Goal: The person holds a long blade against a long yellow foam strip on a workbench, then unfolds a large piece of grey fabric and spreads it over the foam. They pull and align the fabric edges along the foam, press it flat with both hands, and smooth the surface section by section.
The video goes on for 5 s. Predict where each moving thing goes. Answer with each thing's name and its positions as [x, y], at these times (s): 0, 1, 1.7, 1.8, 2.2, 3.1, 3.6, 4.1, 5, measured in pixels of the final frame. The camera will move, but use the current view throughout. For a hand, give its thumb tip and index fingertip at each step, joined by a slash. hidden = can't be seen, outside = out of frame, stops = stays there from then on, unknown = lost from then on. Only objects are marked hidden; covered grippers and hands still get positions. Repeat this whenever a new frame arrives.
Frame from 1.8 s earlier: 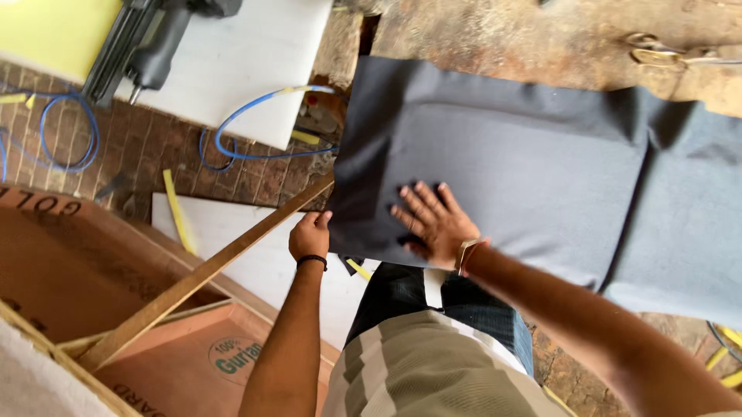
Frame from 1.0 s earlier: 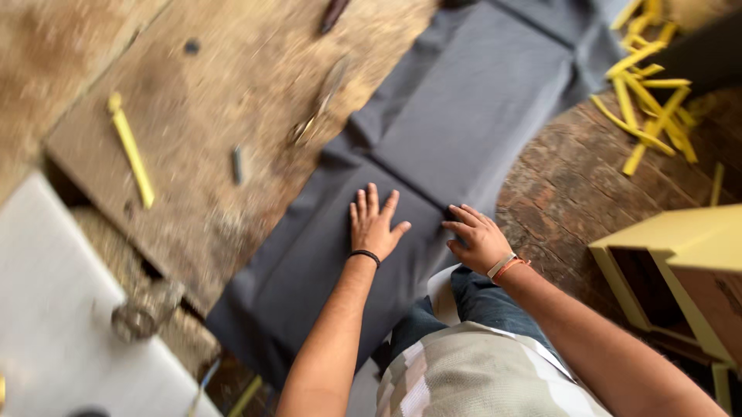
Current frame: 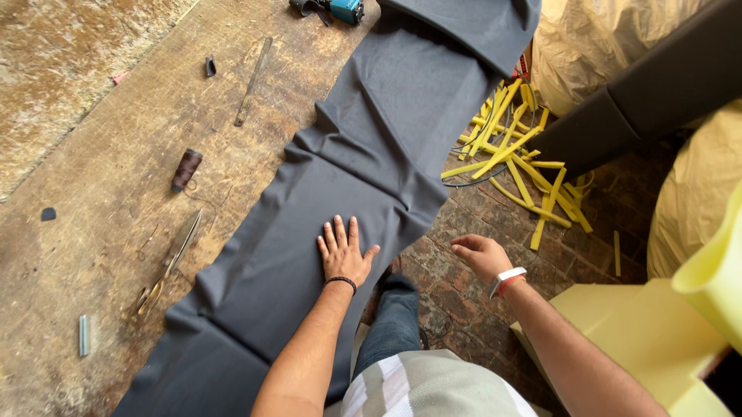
large grey fabric: [354, 180] [376, 129] [360, 146] [363, 143] [349, 155] [360, 130] [387, 121] [374, 95] [359, 136]
left hand: [377, 245]/[351, 216] [369, 169]/[336, 171] [369, 168]/[337, 171] [362, 159]/[329, 160] [350, 144]/[314, 149] [392, 110]/[361, 109] [439, 49]/[414, 44] [430, 57]/[408, 48] [425, 79]/[401, 70]
right hand: [455, 248]/[453, 243] [481, 40]/[482, 50] [491, 23]/[497, 7] [429, 34]/[423, 18] [347, 74]/[338, 67] [359, 36]/[351, 25] outside outside/[442, 1] outside

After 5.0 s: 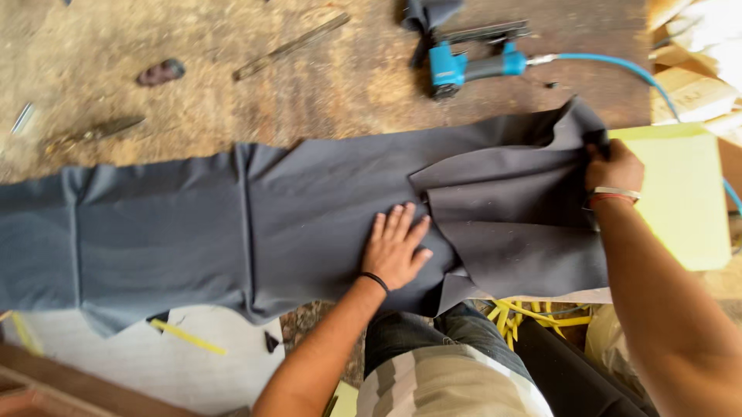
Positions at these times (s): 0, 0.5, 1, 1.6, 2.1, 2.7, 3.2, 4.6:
large grey fabric: [325, 220] [307, 222] [305, 222] [307, 238] [314, 237] [312, 235] [335, 224] [316, 249]
left hand: [429, 252]/[425, 216] [284, 164]/[257, 138] [280, 158]/[271, 158] [382, 292]/[392, 254] [391, 312]/[406, 272] [336, 260]/[331, 227] [348, 221]/[340, 185] [277, 208]/[280, 168]
right hand: [588, 144]/[601, 153] [379, 215]/[374, 193] [369, 193]/[399, 162] [457, 294]/[479, 288] [443, 279]/[494, 288] [479, 294]/[479, 295] [480, 325]/[480, 325] [516, 284]/[522, 276]

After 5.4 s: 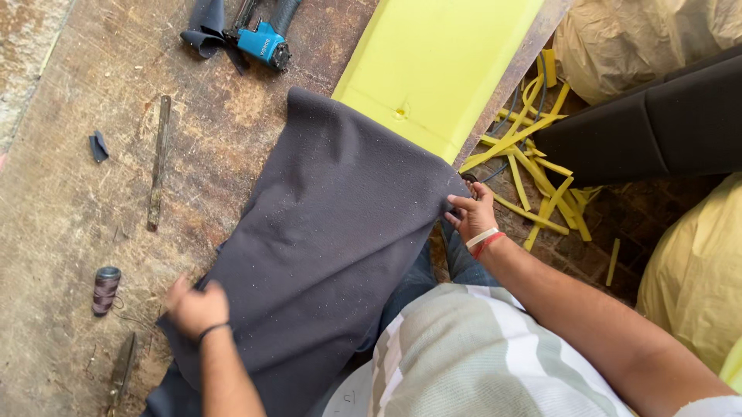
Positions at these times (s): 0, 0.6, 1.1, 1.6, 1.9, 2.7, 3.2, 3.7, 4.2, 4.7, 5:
large grey fabric: [319, 249] [338, 235] [341, 229] [343, 220] [343, 224] [344, 225] [345, 222] [348, 224] [348, 219] [340, 213] [329, 219]
left hand: [208, 281]/[183, 271] [303, 108]/[286, 85] [301, 88]/[292, 64] [300, 88]/[292, 57] [289, 99]/[284, 60] [292, 95]/[287, 62] [288, 97]/[278, 64] [290, 94]/[282, 62] [299, 87]/[295, 62] [402, 165]/[408, 152] [421, 171]/[430, 146]
right hand: [453, 198]/[473, 182] [469, 194]/[480, 173] [472, 189]/[492, 159] [471, 182]/[487, 157] [469, 191]/[480, 170] [476, 184]/[489, 168] [476, 184]/[489, 168] [477, 185]/[491, 173] [478, 176]/[491, 167] [474, 193]/[484, 173] [415, 199]/[437, 154]

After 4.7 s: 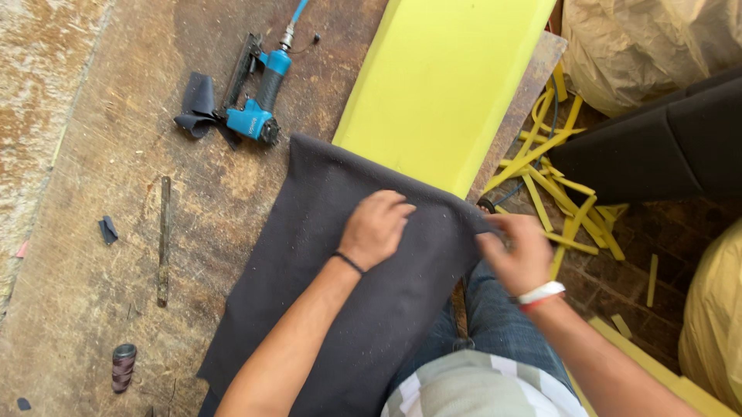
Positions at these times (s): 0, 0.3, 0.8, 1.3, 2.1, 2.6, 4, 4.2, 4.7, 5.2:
large grey fabric: [342, 272] [332, 276] [334, 274] [334, 274] [345, 269] [339, 270] [341, 277] [330, 271] [319, 279] [328, 286]
left hand: [402, 216]/[406, 203] [424, 217]/[430, 190] [424, 223]/[429, 195] [382, 202]/[390, 175] [355, 198]/[366, 169] [359, 191]/[360, 163] [345, 175]/[335, 156] [403, 208]/[405, 185] [395, 201]/[392, 175] [327, 159]/[315, 151]
right hand: [482, 238]/[491, 215] [421, 247]/[439, 199] [427, 241]/[438, 199] [391, 244]/[396, 188] [374, 236]/[372, 180] [365, 224]/[376, 174] [458, 232]/[480, 219] [414, 227]/[420, 202] [460, 248]/[482, 229] [379, 220]/[379, 185]

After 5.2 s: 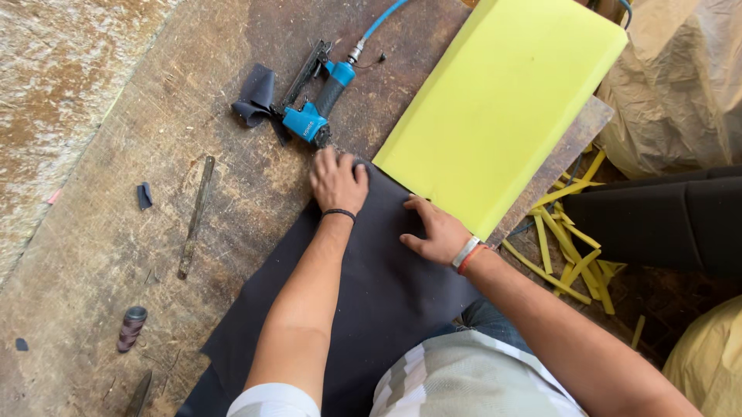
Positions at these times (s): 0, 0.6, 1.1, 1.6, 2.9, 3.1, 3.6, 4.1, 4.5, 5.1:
large grey fabric: [342, 290] [348, 285] [352, 281] [318, 302] [294, 345] [289, 341] [267, 349] [263, 379] [324, 259] [375, 217]
left hand: [362, 168]/[352, 158] [359, 156]/[355, 149] [350, 148]/[345, 140] [370, 241]/[352, 219] [383, 275]/[366, 252] [382, 287]/[365, 269] [295, 355]/[269, 379] [400, 254]/[390, 247] [406, 207]/[384, 197] [430, 213]/[383, 210]
right hand: [404, 239]/[410, 204] [370, 196]/[377, 182] [455, 259]/[472, 260] [476, 237]/[478, 217] [506, 229]/[513, 217] [493, 215]/[479, 189] [441, 248]/[438, 238] [392, 247]/[383, 216] outside outside

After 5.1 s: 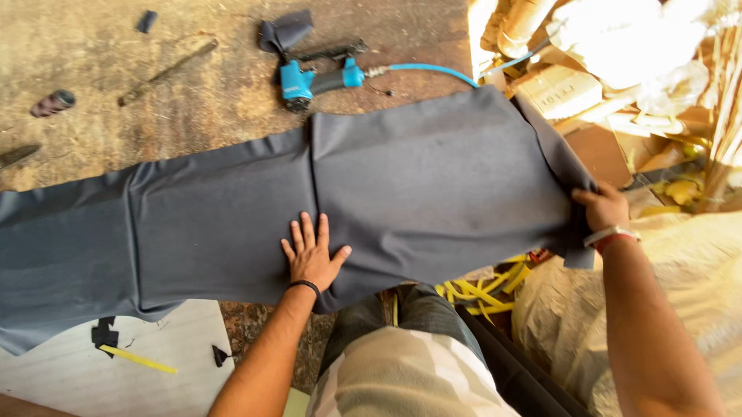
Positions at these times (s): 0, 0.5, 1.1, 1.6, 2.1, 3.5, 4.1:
large grey fabric: [307, 214] [319, 209] [305, 206] [289, 213] [278, 215] stops
left hand: [348, 248]/[320, 215] [342, 250]/[320, 218] [367, 244]/[343, 212] [364, 251]/[343, 214] [354, 199]/[317, 183] [299, 223]/[266, 205] [295, 226]/[268, 206]
right hand: [570, 189]/[575, 181] [559, 206]/[558, 207] [409, 248]/[409, 214] [477, 122]/[491, 116] [408, 212]/[415, 176] [416, 186]/[439, 152] [345, 231]/[336, 219]

